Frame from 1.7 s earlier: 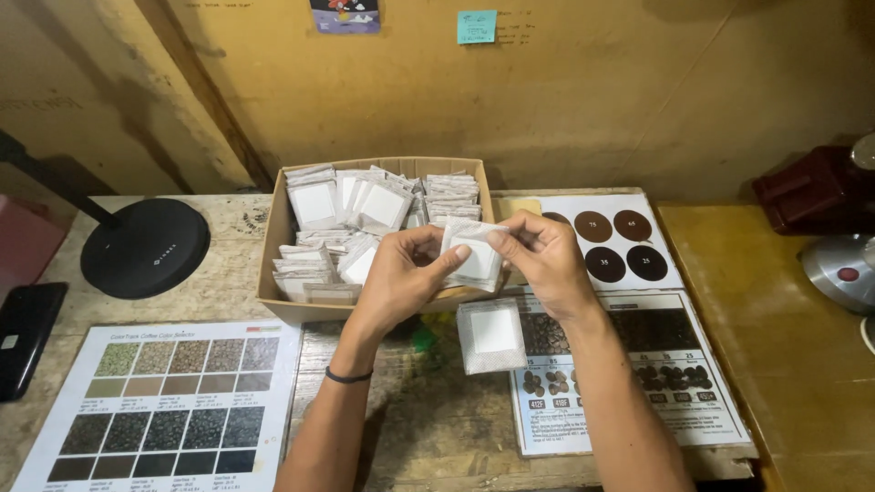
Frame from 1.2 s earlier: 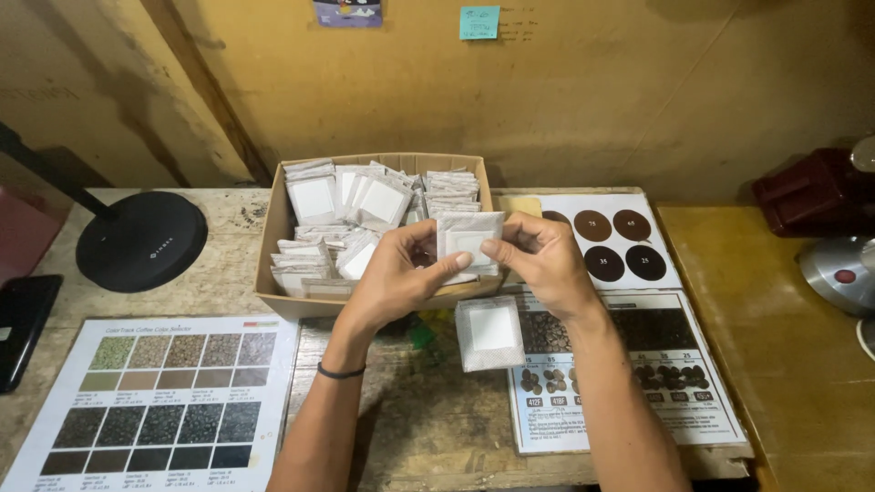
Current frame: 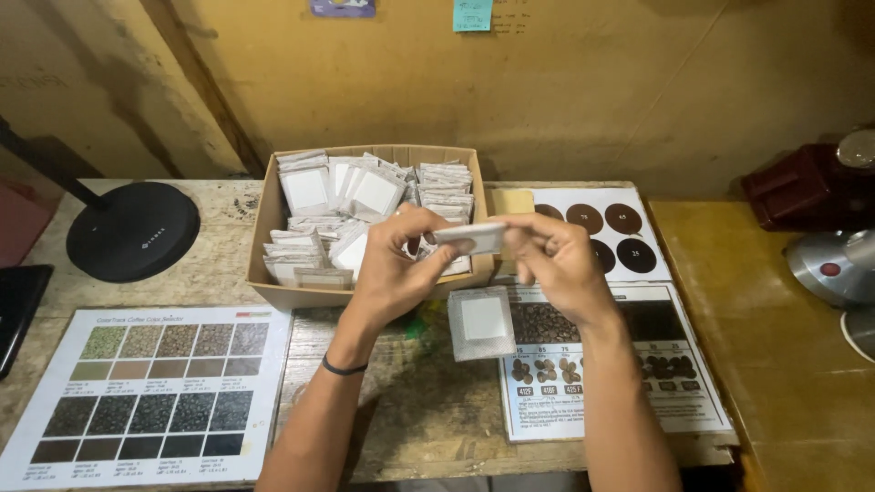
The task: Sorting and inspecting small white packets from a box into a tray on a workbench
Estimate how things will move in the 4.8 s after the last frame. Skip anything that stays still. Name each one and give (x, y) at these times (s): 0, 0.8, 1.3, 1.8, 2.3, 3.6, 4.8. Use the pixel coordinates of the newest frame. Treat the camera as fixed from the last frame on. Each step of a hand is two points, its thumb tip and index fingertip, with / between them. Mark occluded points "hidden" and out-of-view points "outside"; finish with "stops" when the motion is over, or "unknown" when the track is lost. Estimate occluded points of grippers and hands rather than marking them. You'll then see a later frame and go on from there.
bunch of white packets: (469, 238) (485, 320) stops
bunch of white packets: hidden hidden hidden hidden hidden (446, 222) (391, 342)
left hand: (469, 246)/(463, 240) (450, 346)/(461, 329) (454, 344)/(436, 312) (457, 339)/(441, 313) (421, 241)/(422, 222) (410, 222)/(405, 204) (384, 342)/(379, 335)
right hand: (504, 237)/(490, 229) (505, 321)/(501, 309) (515, 320)/(517, 290) (505, 321)/(511, 293) (486, 221)/(472, 216) (460, 222)/(467, 232) (410, 393)/(403, 373)

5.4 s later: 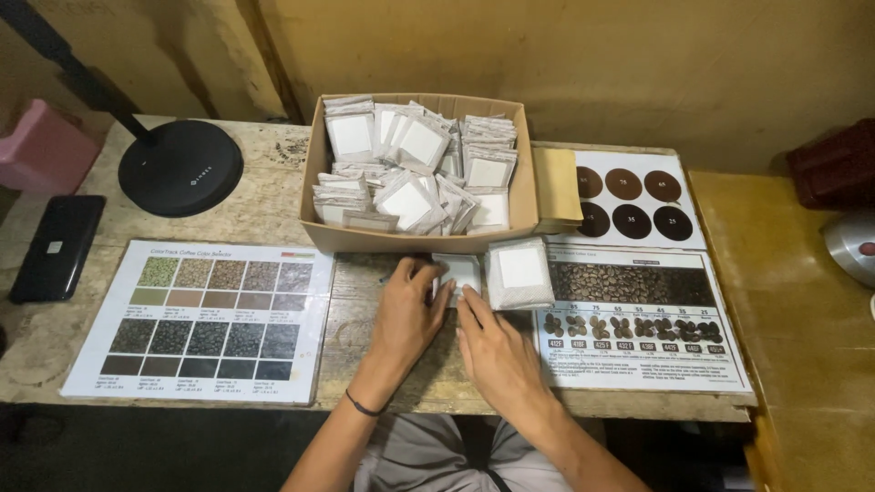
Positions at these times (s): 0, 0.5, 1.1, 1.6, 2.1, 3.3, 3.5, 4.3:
bunch of white packets: hidden hidden hidden hidden (501, 160) (455, 275) (443, 274) (453, 264)
left hand: (449, 283)/(445, 269) (459, 277)/(452, 277) (450, 196)/(453, 162) (450, 196)/(453, 166) (488, 180)/(482, 158) (447, 273)/(443, 275) (433, 278)/(432, 282) (456, 262)/(448, 253)
right hand: (460, 333)/(461, 297) (463, 314)/(458, 297) (494, 187)/(480, 181) (485, 183)/(484, 185) (519, 132)/(520, 122) (456, 269)/(476, 215) (461, 278)/(486, 242) (486, 281)/(491, 252)

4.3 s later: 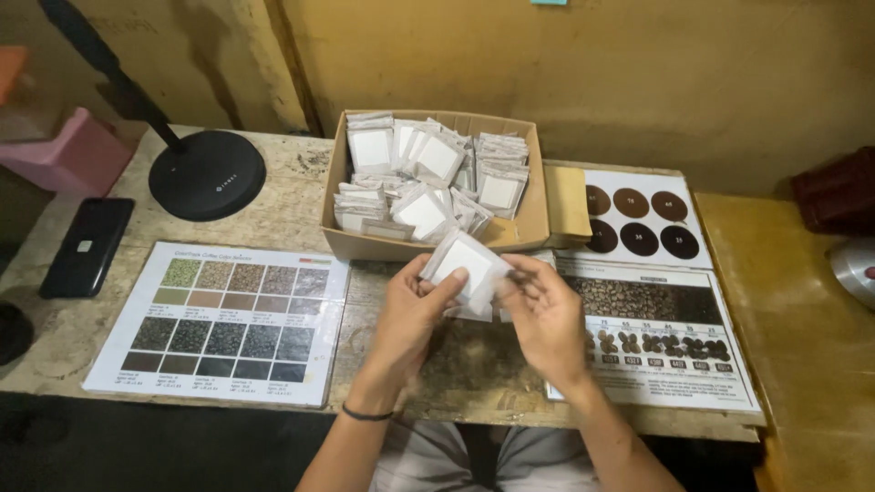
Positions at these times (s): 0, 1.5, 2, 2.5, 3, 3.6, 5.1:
bunch of white packets: (466, 271) (487, 194) (485, 196) (496, 198) (500, 188) (461, 285) (527, 292)
left hand: (470, 268)/(462, 260) (483, 201)/(480, 190) (491, 204)/(485, 186) (486, 212)/(481, 201) (485, 190)/(479, 186) (446, 284)/(439, 292) (514, 294)/(506, 297)
right hand: (498, 288)/(503, 260) (502, 197)/(510, 201) (506, 195)/(512, 207) (502, 201)/(509, 206) (507, 197)/(522, 201) (475, 313)/(474, 301) (550, 304)/(566, 282)

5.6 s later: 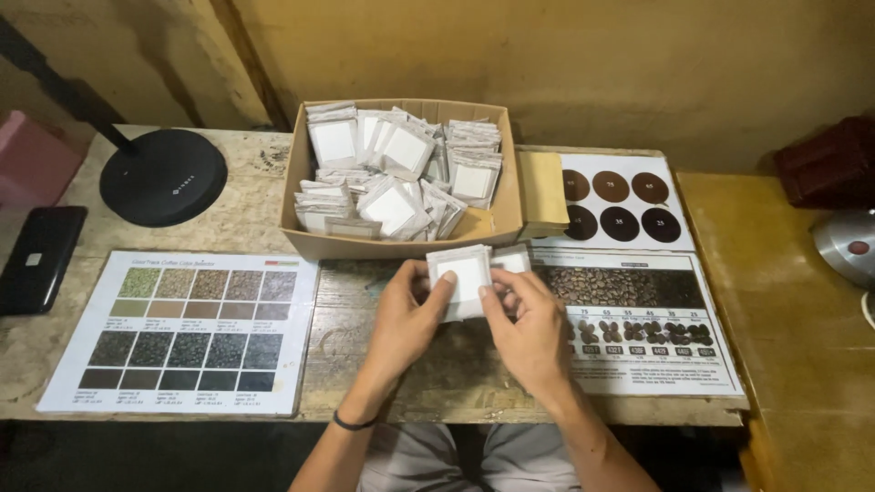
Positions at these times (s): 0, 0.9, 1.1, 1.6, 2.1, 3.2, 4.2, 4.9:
bunch of white packets: (511, 262) (507, 277) (507, 277) (498, 279) stops
bunch of white packets: (461, 282) (453, 286) (456, 285) (441, 274) (448, 284) stops
left hand: (451, 277)/(445, 277) (461, 302)/(428, 271) (455, 303)/(426, 263) (492, 294)/(473, 263) (430, 288)/(414, 266) (429, 294)/(433, 273) (467, 315)/(469, 289) (484, 299)/(468, 308)
right hand: (484, 295)/(488, 279) (495, 292)/(528, 253) (510, 292)/(539, 252) (516, 291)/(518, 271) (502, 297)/(504, 277) (470, 304)/(452, 290) (497, 308)/(495, 284) (504, 286)/(513, 292)

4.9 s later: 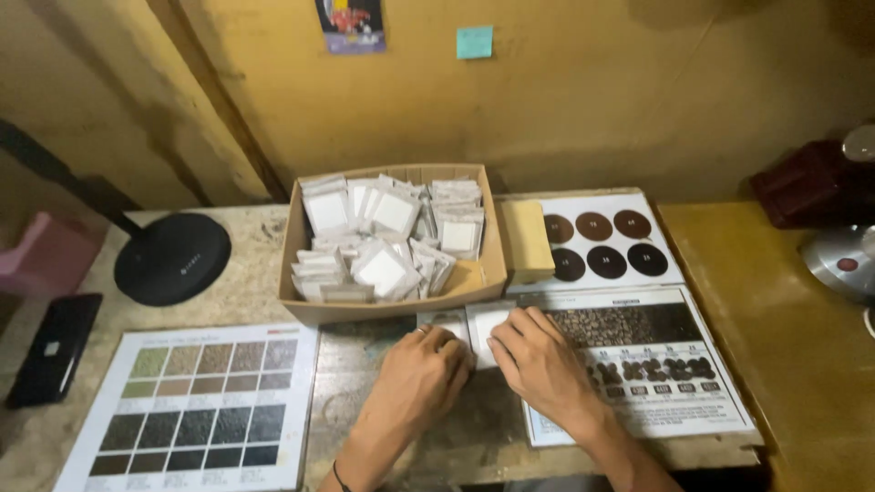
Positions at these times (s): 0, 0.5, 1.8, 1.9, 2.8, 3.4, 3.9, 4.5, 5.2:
bunch of white packets: (459, 236) (459, 236) (449, 231) (447, 232) (456, 253) (436, 306) (431, 295) (435, 320) (380, 346)
left hand: (469, 355)/(455, 365) (439, 239)/(434, 233) (435, 242)/(433, 217) (435, 242)/(433, 216) (436, 228)/(443, 251) (435, 302)/(435, 307) (416, 293)/(423, 293) (440, 322)/(428, 313) (370, 334)/(346, 331)
right hand: (488, 339)/(498, 345) (473, 228)/(473, 221) (462, 230)/(467, 220) (463, 231)/(466, 226) (444, 274)/(453, 243) (457, 295)/(450, 285) (438, 300)/(445, 296) (453, 313)/(452, 287) (453, 305)/(453, 296)

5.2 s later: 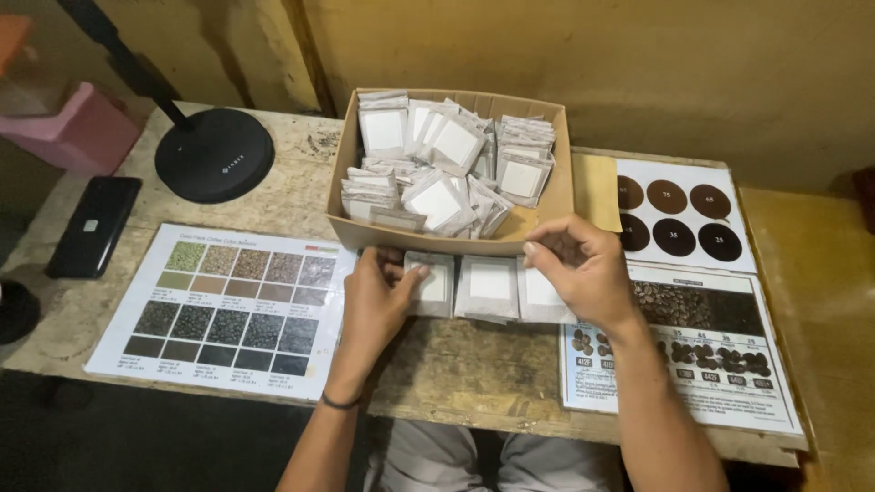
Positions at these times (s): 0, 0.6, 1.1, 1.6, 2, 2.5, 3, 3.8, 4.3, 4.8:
bunch of white packets: (521, 179) (521, 179) (521, 179) (521, 179) (519, 176) (519, 161) (526, 176) (538, 211) (543, 209) (540, 203)
left hand: (421, 269)/(395, 261) (440, 284)/(431, 277) (482, 252)/(465, 271) (496, 186)/(491, 172) (498, 191)/(491, 178) (500, 168)/(491, 137) (504, 164)/(513, 168) (545, 186)/(548, 174) (543, 200)/(542, 183) (519, 171)/(529, 170)
right hand: (524, 252)/(526, 241) (512, 241)/(512, 235) (537, 223)/(538, 228) (539, 167)/(537, 155) (527, 171)/(530, 148) (531, 159)/(535, 154) (549, 189)/(564, 167) (525, 225)/(534, 216) (523, 240)/(538, 207) (536, 215)/(539, 200)

